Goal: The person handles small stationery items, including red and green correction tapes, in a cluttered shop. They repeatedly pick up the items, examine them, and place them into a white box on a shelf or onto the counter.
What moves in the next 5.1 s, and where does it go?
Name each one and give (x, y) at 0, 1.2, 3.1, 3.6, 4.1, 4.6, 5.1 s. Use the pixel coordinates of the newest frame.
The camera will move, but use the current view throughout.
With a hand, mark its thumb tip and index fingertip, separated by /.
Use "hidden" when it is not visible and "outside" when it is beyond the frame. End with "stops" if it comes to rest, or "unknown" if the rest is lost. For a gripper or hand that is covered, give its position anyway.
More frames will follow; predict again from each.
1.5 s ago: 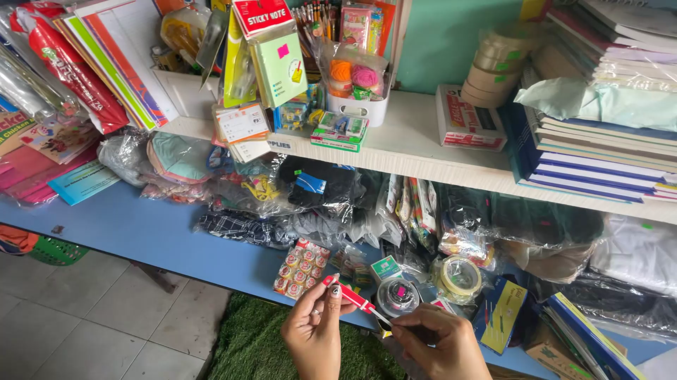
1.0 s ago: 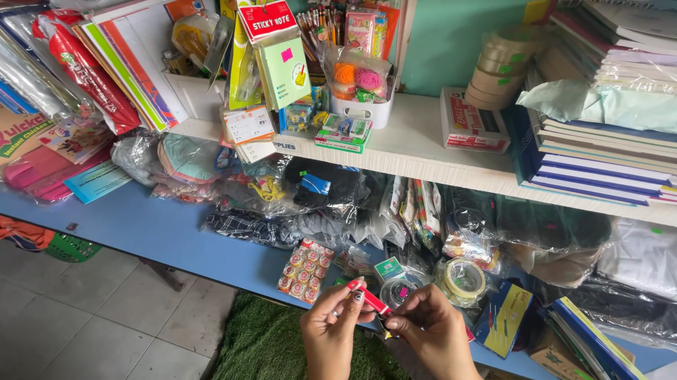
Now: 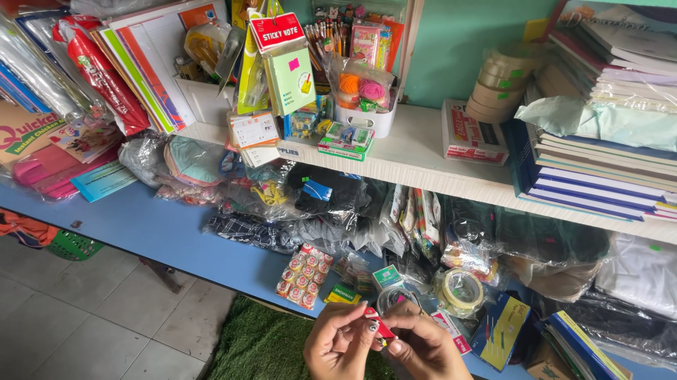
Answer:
red and white pen-shaped stationery item: (379, 325) (368, 323) (397, 328) (400, 328) (401, 330) (394, 326) (389, 326)
left hand: (370, 322)/(363, 306) (355, 319)/(340, 299) (382, 325)/(368, 305) (381, 321)/(367, 302) (386, 326)/(371, 309) (386, 331)/(369, 320) (373, 326)/(357, 308)
right hand: (390, 346)/(378, 327) (413, 362)/(412, 360) (420, 353)/(420, 355) (421, 358)/(422, 365) (421, 346)/(423, 343) stops

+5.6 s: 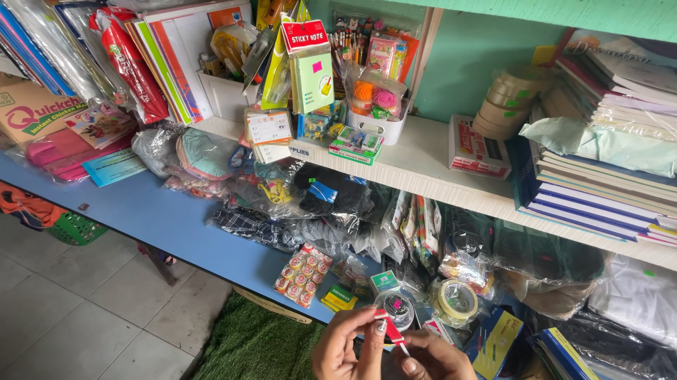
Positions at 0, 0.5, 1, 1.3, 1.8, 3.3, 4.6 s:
red and white pen-shaped stationery item: (394, 332) (394, 332) (391, 333) (391, 333) (395, 336) (399, 330) (381, 321)
right hand: (409, 356)/(402, 334) (412, 351)/(414, 338) (410, 353)/(413, 345) (411, 352)/(415, 346) (414, 355)/(418, 351) (414, 344)/(415, 341) (387, 335)/(382, 321)

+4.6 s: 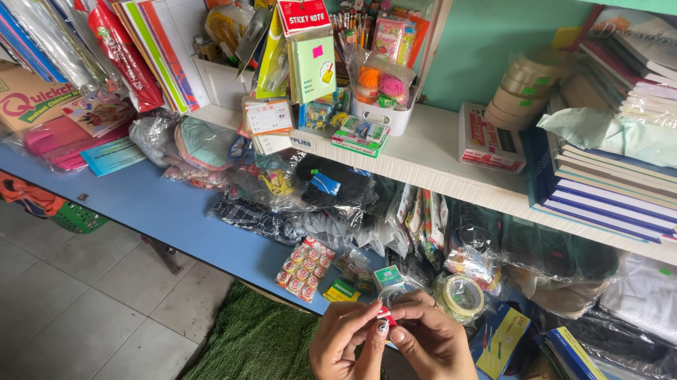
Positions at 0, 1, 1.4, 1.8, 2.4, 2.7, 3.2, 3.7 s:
red and white pen-shaped stationery item: (386, 319) (381, 323) (399, 331) (397, 317) (378, 305) (383, 314) (411, 322) (418, 321)
left hand: (382, 321)/(378, 302) (365, 316)/(368, 315) (376, 321)/(378, 321) (369, 309)/(373, 307) (362, 289)/(372, 276) (348, 295)/(384, 272) (404, 296)/(414, 292) (418, 299)/(429, 298)
right hand: (392, 333)/(387, 318) (391, 334)/(391, 325) (421, 333)/(428, 324) (418, 332)/(428, 321) (410, 351)/(407, 341) (415, 355)/(420, 347) (441, 362)/(429, 360) (444, 368)/(435, 364)

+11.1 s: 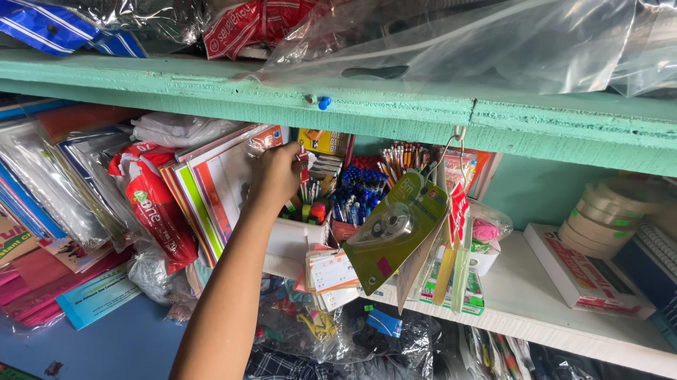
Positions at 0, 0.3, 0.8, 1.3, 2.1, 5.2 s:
red and white pen-shaped stationery item: (304, 169) (290, 161) (290, 172) (286, 159) (292, 178) hidden
left hand: (298, 162)/(299, 154) (281, 151)/(280, 141) (284, 167)/(283, 158) (281, 157)/(280, 143) (282, 170)/(284, 159) (289, 181)/(297, 165)

